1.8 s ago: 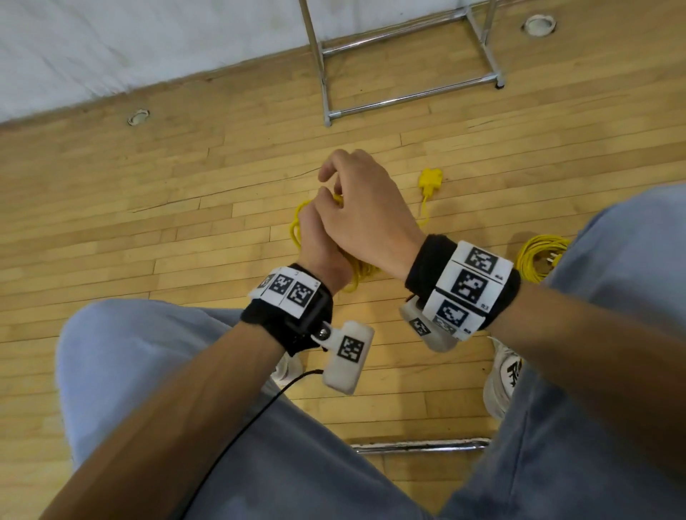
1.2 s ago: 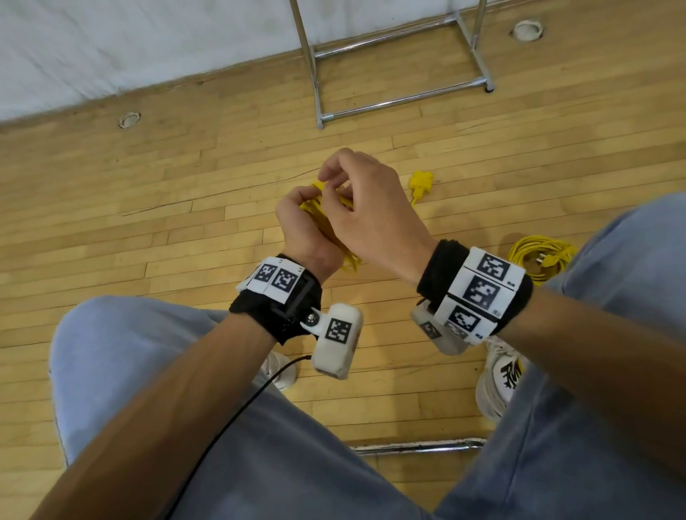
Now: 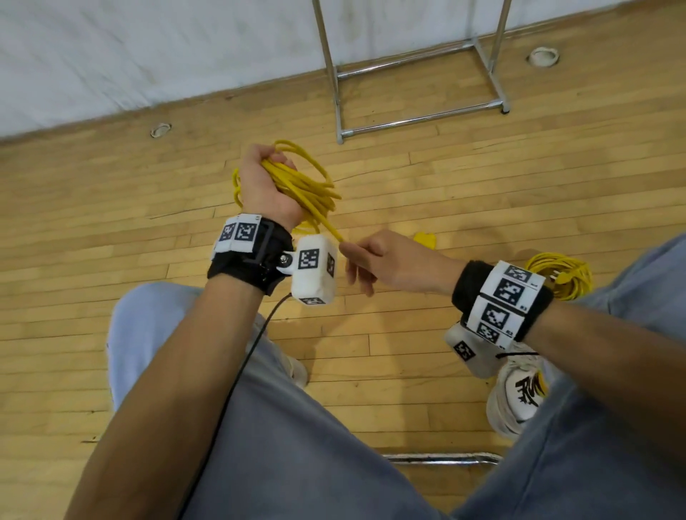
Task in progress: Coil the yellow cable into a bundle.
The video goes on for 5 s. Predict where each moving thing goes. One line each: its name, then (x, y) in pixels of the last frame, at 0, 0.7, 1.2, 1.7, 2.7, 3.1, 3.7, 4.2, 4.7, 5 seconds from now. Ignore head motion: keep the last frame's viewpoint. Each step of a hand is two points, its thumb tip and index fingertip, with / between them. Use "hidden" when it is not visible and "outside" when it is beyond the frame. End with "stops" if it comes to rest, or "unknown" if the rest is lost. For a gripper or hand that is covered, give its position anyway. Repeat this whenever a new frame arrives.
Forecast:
yellow extension cable with multi-socket head: (300, 188) (320, 190) (387, 225) (379, 233) (363, 217) (353, 209) (297, 191) (335, 186) (305, 210) (324, 204)
left hand: (278, 151)/(272, 159) (288, 163)/(297, 162) (385, 210)/(394, 213) (410, 216)/(408, 231) (371, 184)/(368, 197) (345, 169)/(342, 177) (279, 162)/(271, 174) (302, 171)/(317, 177) (280, 159)/(281, 172) (292, 180)/(307, 181)
right hand: (342, 242)/(355, 283) (368, 258)/(407, 285) (460, 189)/(475, 207) (417, 182)/(406, 172) (360, 249)/(388, 165) (363, 280)/(393, 197) (386, 298)/(415, 336) (438, 251)/(456, 269) (378, 301)/(408, 331) (388, 293)/(433, 312)

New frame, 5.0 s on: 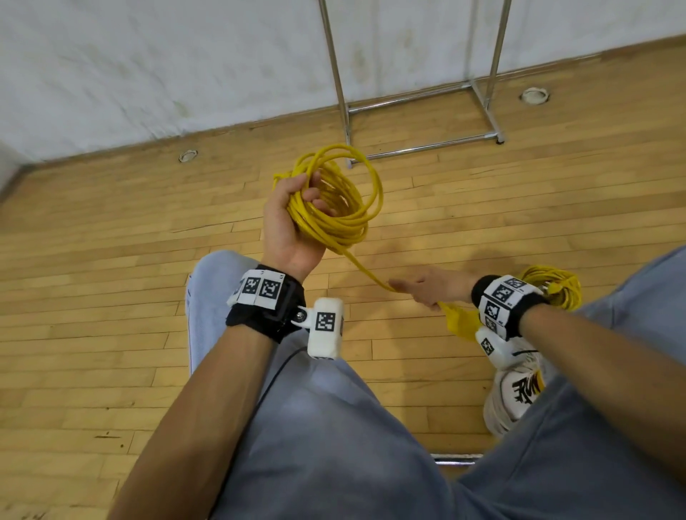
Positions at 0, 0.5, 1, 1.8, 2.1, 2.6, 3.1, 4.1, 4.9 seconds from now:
yellow extension cable with multi-socket head: (333, 202) (381, 260) (388, 297) (366, 273) (370, 275) (372, 268) (366, 265) (371, 234) (370, 226)
left hand: (309, 179)/(321, 180) (373, 260)/(382, 263) (405, 301)/(396, 303) (383, 258)/(380, 264) (385, 262)/(385, 268) (386, 242)/(388, 257) (384, 224)/(388, 244) (357, 210)/(375, 209) (321, 225)/(345, 220)
right hand: (385, 281)/(425, 300) (411, 252)/(437, 258) (390, 233)/(405, 254) (389, 258)/(379, 233) (388, 272)/(377, 237) (387, 242)/(388, 242) (392, 224)/(389, 219) (411, 203)/(421, 179) (388, 225)/(388, 218)

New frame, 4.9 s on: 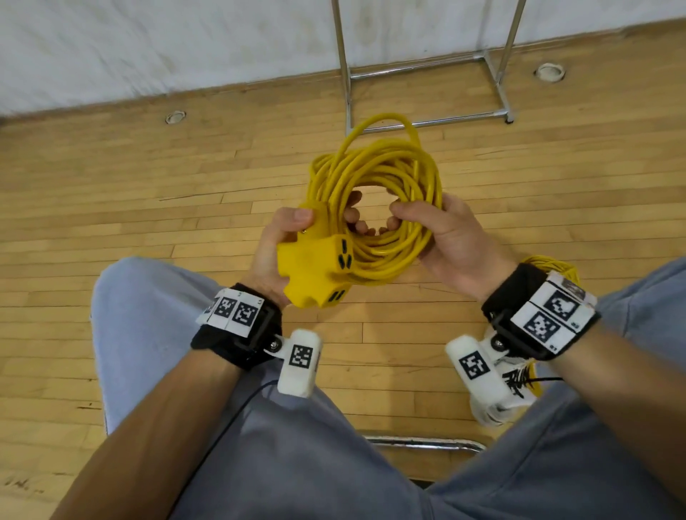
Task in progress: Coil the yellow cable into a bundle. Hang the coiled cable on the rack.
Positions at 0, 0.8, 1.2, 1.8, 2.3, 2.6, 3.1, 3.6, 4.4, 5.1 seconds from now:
yellow extension cable with multi-socket head: (370, 209) (378, 221) (373, 232) (376, 305) (350, 234) (360, 226) (368, 226) (396, 105) outside outside
left hand: (316, 206)/(342, 200) (368, 240)/(360, 225) (348, 247)/(351, 228) (349, 310)/(355, 292) (340, 249)/(333, 243) (346, 243)/(342, 235) (354, 242)/(354, 240) (382, 103)/(383, 105) outside outside
right hand: (391, 209)/(391, 201) (392, 222)/(402, 195) (387, 254)/(376, 227) (374, 260)/(406, 271) (400, 195)/(357, 216) (382, 226)/(384, 211) (386, 220)/(399, 186) (416, 98)/(426, 79) outside outside

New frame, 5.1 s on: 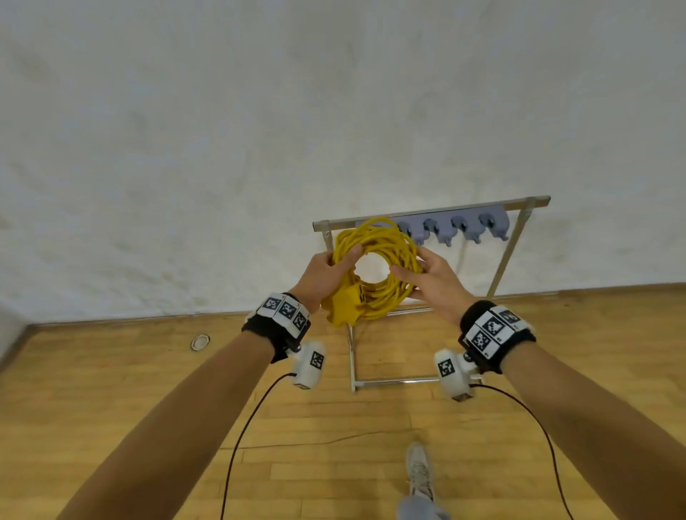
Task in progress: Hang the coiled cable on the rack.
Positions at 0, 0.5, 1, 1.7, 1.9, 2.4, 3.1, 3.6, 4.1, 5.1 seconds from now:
yellow extension cable with multi-socket head: (372, 269) (376, 247) (382, 247) (378, 246) stops
left hand: (365, 246)/(357, 263) (368, 232)/(364, 241) (376, 230)/(366, 245) (372, 235)/(359, 245) (371, 249)/(358, 250) (367, 258)/(357, 253) (365, 255)/(357, 255) (360, 251)/(354, 252) (352, 241)/(345, 249) (363, 244)/(358, 239)
right hand: (392, 268)/(395, 251) (388, 243)/(392, 233) (396, 242)/(398, 232) (390, 248)/(396, 233) (387, 253)/(394, 239) (387, 256)/(393, 246) (385, 236)/(391, 234) (389, 236)/(392, 237) (393, 226)/(396, 239) (388, 229)/(393, 239)

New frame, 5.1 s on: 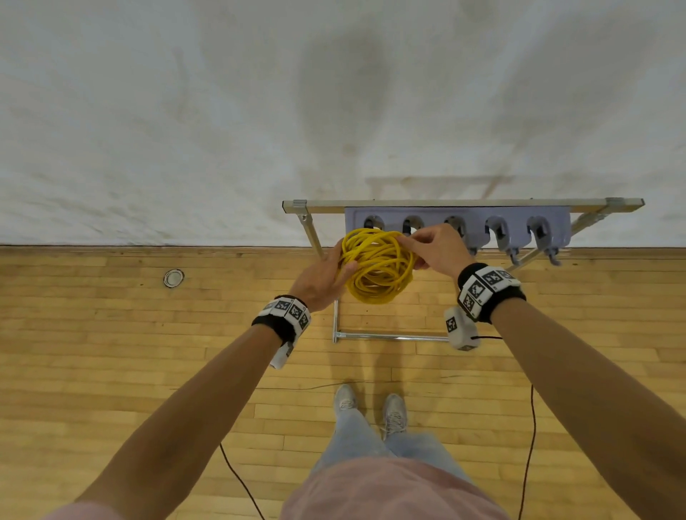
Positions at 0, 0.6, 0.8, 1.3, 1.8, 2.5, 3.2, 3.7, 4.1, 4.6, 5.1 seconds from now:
yellow extension cable with multi-socket head: (376, 264) (370, 266) (371, 261) (372, 261) (374, 259) (370, 266) (360, 303) (365, 294) (372, 263) (379, 259) (379, 257)
left hand: (358, 261)/(352, 241) (352, 271)/(342, 254) (354, 267)/(342, 255) (364, 262)/(343, 249) (364, 262)/(346, 243) (369, 265)/(349, 261) (353, 299)/(348, 286) (358, 289)/(351, 280) (363, 262)/(348, 260) (367, 259)/(352, 250) (365, 258)/(360, 250)
right hand: (398, 237)/(402, 247) (386, 267)/(396, 236) (389, 255)/(397, 234) (378, 271)/(398, 228) (379, 269)/(411, 224) (376, 263)/(396, 241) (368, 303)/(365, 283) (376, 296)/(378, 287) (385, 265)/(391, 248) (393, 256)/(401, 240) (395, 257)/(400, 245)

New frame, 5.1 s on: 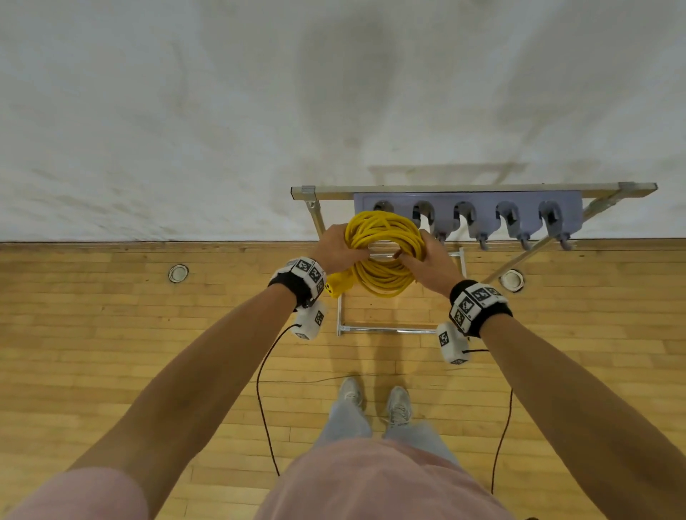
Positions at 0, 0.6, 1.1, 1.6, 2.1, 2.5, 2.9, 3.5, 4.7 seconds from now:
yellow extension cable with multi-socket head: (382, 252) (379, 241) (381, 246) (379, 249) (378, 254) (378, 254) (377, 255) (372, 262) (315, 273)
left hand: (368, 253)/(363, 244) (366, 242)/(360, 239) (369, 253)/(362, 244) (374, 257)/(350, 229) (374, 265)/(349, 226) (375, 268)/(349, 226) (367, 253)/(353, 233) (367, 262)/(349, 240) (304, 292)/(325, 268)
right hand: (398, 251)/(404, 239) (395, 239)/(410, 223) (397, 253)/(402, 242) (394, 252)/(412, 222) (384, 267)/(406, 228) (381, 270)/(405, 226) (385, 258)/(399, 232) (385, 263)/(396, 240) (431, 216)/(433, 220)

